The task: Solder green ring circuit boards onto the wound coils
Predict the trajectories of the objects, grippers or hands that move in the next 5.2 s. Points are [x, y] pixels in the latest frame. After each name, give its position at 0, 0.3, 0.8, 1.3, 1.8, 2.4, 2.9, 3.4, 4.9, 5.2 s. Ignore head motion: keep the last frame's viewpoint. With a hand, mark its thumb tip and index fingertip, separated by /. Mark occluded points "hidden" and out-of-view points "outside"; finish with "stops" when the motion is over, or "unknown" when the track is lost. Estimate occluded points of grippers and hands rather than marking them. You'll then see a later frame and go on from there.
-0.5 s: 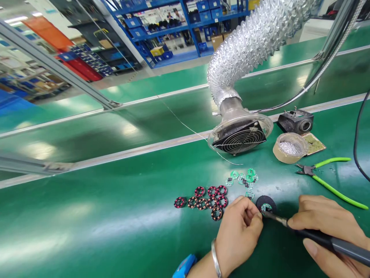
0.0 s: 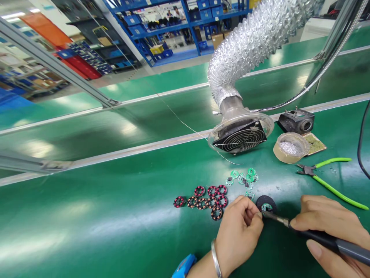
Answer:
soldering iron: [318, 237] [316, 224] [291, 223] [296, 220] [290, 222] [297, 214] [293, 214] [293, 211] [307, 204] [302, 208]
coil with green ring board: [267, 209] [267, 210] [266, 212] [271, 212] [265, 212] [273, 250] [270, 245] stops
wound copper coil: [216, 213] [216, 213] [216, 213] [216, 213] [216, 213] [216, 213] [222, 231] [258, 214] [266, 206] [266, 206]
left hand: [258, 216]/[259, 223] [258, 217]/[259, 223] [259, 216]/[260, 222] [262, 215]/[267, 222] [264, 222]/[273, 220] [276, 264]/[276, 247] [223, 236]/[221, 232] [261, 223]/[261, 210] [249, 198]/[250, 194] [248, 202]/[251, 194]
right hand: [312, 238]/[296, 238] [306, 226]/[289, 212] [275, 217]/[262, 211] [280, 217]/[269, 210] [275, 215]/[262, 208] [281, 207]/[269, 201] [278, 208]/[268, 201] [280, 202]/[269, 198] [282, 199]/[281, 195] [280, 202]/[278, 197]

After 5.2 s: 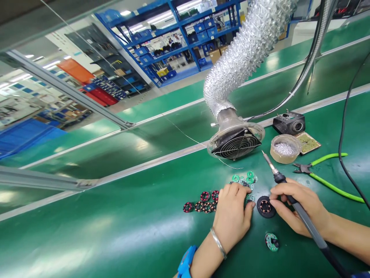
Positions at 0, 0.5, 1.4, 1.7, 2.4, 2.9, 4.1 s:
soldering iron: [295, 203] [285, 218] [307, 196] [302, 201] [327, 233] [323, 228] [321, 226]
green ring circuit board: [250, 198] [255, 200] [279, 189] [279, 189] stops
solder wire: [201, 144] [201, 144] [201, 159] [214, 155] [217, 149] [219, 150] [221, 150]
left hand: [250, 203]/[251, 195] [257, 202]/[249, 207] [229, 171]/[232, 173] [254, 190]/[262, 192] [261, 192]/[267, 193] stops
right hand: [276, 200]/[271, 195] [265, 211]/[256, 209] [295, 191]/[284, 188] [286, 196]/[281, 189] [314, 227]/[299, 207] [314, 224]/[299, 211] [315, 226]/[299, 211]

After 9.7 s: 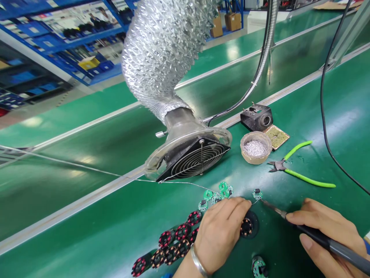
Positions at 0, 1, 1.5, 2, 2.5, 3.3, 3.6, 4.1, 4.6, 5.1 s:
soldering iron: [313, 234] [315, 233] [318, 191] [297, 196] [280, 200] [274, 230] [272, 223] [268, 222] [267, 224] [265, 231]
green ring circuit board: [257, 194] [257, 194] [257, 194] [255, 191] [253, 189] hidden hidden [250, 188] stops
green ring circuit board: hidden hidden hidden hidden [227, 200] [244, 228] [246, 227] [247, 228] [247, 231] [247, 233]
solder wire: [171, 182] [167, 182] [56, 252] [113, 206] stops
left hand: [244, 210]/[252, 205] [240, 212]/[248, 208] [141, 220]/[144, 214] [212, 216]/[216, 206] [218, 201]/[226, 194] [228, 226]/[228, 218] [230, 232]/[234, 222] [239, 234]/[244, 232] [237, 235]/[242, 238] [237, 233]/[241, 235]
right hand: [306, 235]/[289, 224] [309, 235]/[292, 223] [292, 179]/[283, 171] unknown

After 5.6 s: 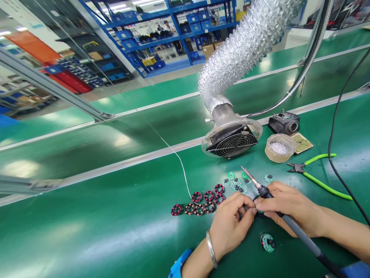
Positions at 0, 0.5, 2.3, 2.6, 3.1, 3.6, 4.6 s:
soldering iron: [282, 212] [296, 217] [306, 224] [277, 204] [274, 206] [275, 213] [302, 209]
left hand: [252, 209]/[254, 213] [250, 208]/[253, 213] [249, 208]/[253, 212] [249, 210]/[253, 214] [257, 212]/[254, 217] [261, 211]/[253, 215] [256, 210]/[254, 217]
right hand: [269, 212]/[256, 209] [284, 215]/[269, 204] [301, 223]/[288, 208] [266, 201]/[253, 201] [266, 204]/[252, 209] [267, 208]/[251, 209] [294, 215]/[280, 209]

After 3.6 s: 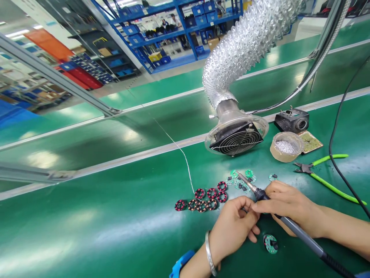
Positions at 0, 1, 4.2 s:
soldering iron: [280, 215] [310, 214] [281, 209]
right hand: [271, 210]/[254, 210] [301, 219]/[286, 212] [276, 216]/[263, 204]

